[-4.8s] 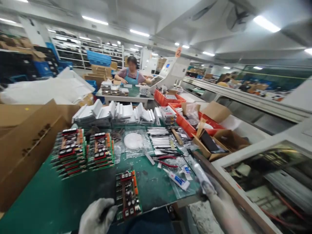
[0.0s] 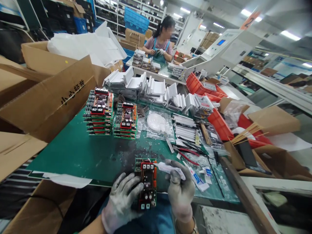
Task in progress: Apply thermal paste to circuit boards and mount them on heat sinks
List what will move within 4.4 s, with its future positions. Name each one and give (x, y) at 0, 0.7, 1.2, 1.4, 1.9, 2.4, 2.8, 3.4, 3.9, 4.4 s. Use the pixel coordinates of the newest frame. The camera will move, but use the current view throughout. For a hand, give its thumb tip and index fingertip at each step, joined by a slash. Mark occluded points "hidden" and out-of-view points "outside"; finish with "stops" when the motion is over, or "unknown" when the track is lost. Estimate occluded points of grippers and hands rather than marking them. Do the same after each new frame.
white paste tube: (169, 169) (146, 182) (139, 179) (139, 176) (170, 195) (167, 203) (171, 228) (143, 221) (185, 190) (176, 167)
green and red circuit board: (147, 183) (145, 173) (145, 173) (145, 172) (145, 182) (144, 182) (144, 181) (143, 181) (144, 180) (141, 181)
left hand: (147, 204)/(144, 186) (146, 202)/(143, 183) (138, 194)/(141, 180) (140, 194)/(141, 180) (147, 204)/(144, 184) (148, 202)/(146, 182) (148, 204)/(145, 183) (146, 199)/(144, 183) (149, 207)/(149, 192) (145, 206)/(146, 196)
right hand: (172, 170)/(169, 164) (144, 198)/(136, 193) (134, 196)/(126, 192) (135, 192)/(127, 186) (178, 193)/(173, 186) (171, 209)/(165, 197) outside/(178, 227) outside (194, 194)/(193, 185) (184, 168)/(179, 163)

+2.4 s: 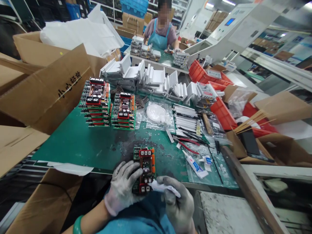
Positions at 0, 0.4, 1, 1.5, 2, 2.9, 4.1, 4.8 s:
white paste tube: (163, 188) (167, 209) (140, 204) (182, 176) (174, 156) (172, 160) (174, 173) (176, 179)
left hand: (147, 188)/(144, 170) (147, 189)/(143, 170) (144, 184)/(143, 170) (148, 192)/(147, 178) (144, 191)/(145, 182) (144, 191)/(146, 182) (148, 192)/(148, 182) (144, 192)/(145, 183)
right hand: (167, 192)/(161, 182) (172, 223)/(173, 208) (131, 225)/(128, 226) (191, 180)/(190, 172) (182, 156)/(177, 151) (180, 160)/(177, 154) (182, 175)/(178, 169) (183, 180)/(179, 175)

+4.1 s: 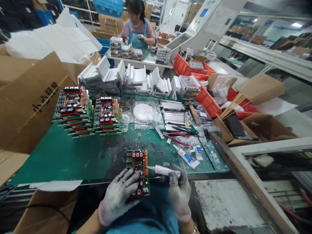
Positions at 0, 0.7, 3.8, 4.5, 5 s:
white paste tube: (165, 171) (168, 176) hidden hidden (158, 153)
green and red circuit board: (138, 173) (138, 173) (80, 160) (79, 156) (79, 156)
green and red circuit board: (107, 111) (107, 111) (107, 111) (118, 137) (137, 177)
left hand: (142, 195)/(141, 185) (139, 196)/(139, 186) (78, 143)/(81, 140) (117, 156)/(115, 149) (141, 202)/(133, 178)

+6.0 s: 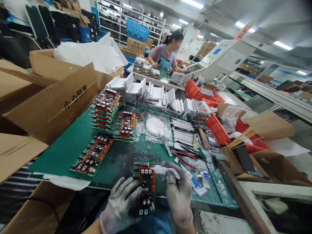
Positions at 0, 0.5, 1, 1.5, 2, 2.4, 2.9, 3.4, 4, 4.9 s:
white paste tube: (165, 171) (166, 189) (138, 184) (169, 197) (163, 209) (169, 231) outside (175, 233) (174, 171) (173, 174)
green and red circuit board: (144, 189) (145, 188) (144, 179) (145, 189) stops
left hand: (143, 207)/(143, 190) (143, 208)/(143, 189) (140, 204)/(140, 187) (143, 209)/(142, 189) (145, 209)/(143, 189) (146, 212)/(143, 188) (145, 208)/(143, 188) (146, 216)/(144, 189) (144, 214)/(145, 202) (144, 214)/(146, 202)
right hand: (168, 171)/(163, 165) (168, 198)/(167, 188) (136, 203)/(127, 197) (174, 199)/(170, 190) (168, 214)/(160, 203) outside/(174, 227) outside outside/(175, 223) (182, 170)/(176, 165) (180, 174)/(175, 169)

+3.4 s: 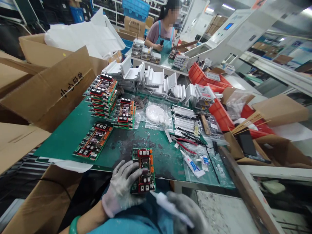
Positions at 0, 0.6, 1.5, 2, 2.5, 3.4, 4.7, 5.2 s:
white paste tube: (170, 207) (172, 155) (171, 158) (171, 164) (172, 171) (172, 178) (172, 159) hidden
green and red circuit board: (144, 170) (141, 170) (141, 170) (142, 170) (142, 170) (142, 171) (98, 139) (89, 140)
left hand: (145, 193)/(142, 171) (143, 192)/(144, 182) (143, 192)/(145, 182) (143, 192)/(145, 181) (145, 193)/(145, 182) (144, 192)/(145, 182) (97, 146)/(95, 128) (125, 133)/(127, 125)
right hand: (175, 211)/(170, 199) (179, 154)/(175, 150) (178, 157)/(173, 153) (180, 162)/(173, 159) (179, 170)/(175, 165) (179, 180)/(175, 175) (180, 158)/(178, 153) unknown

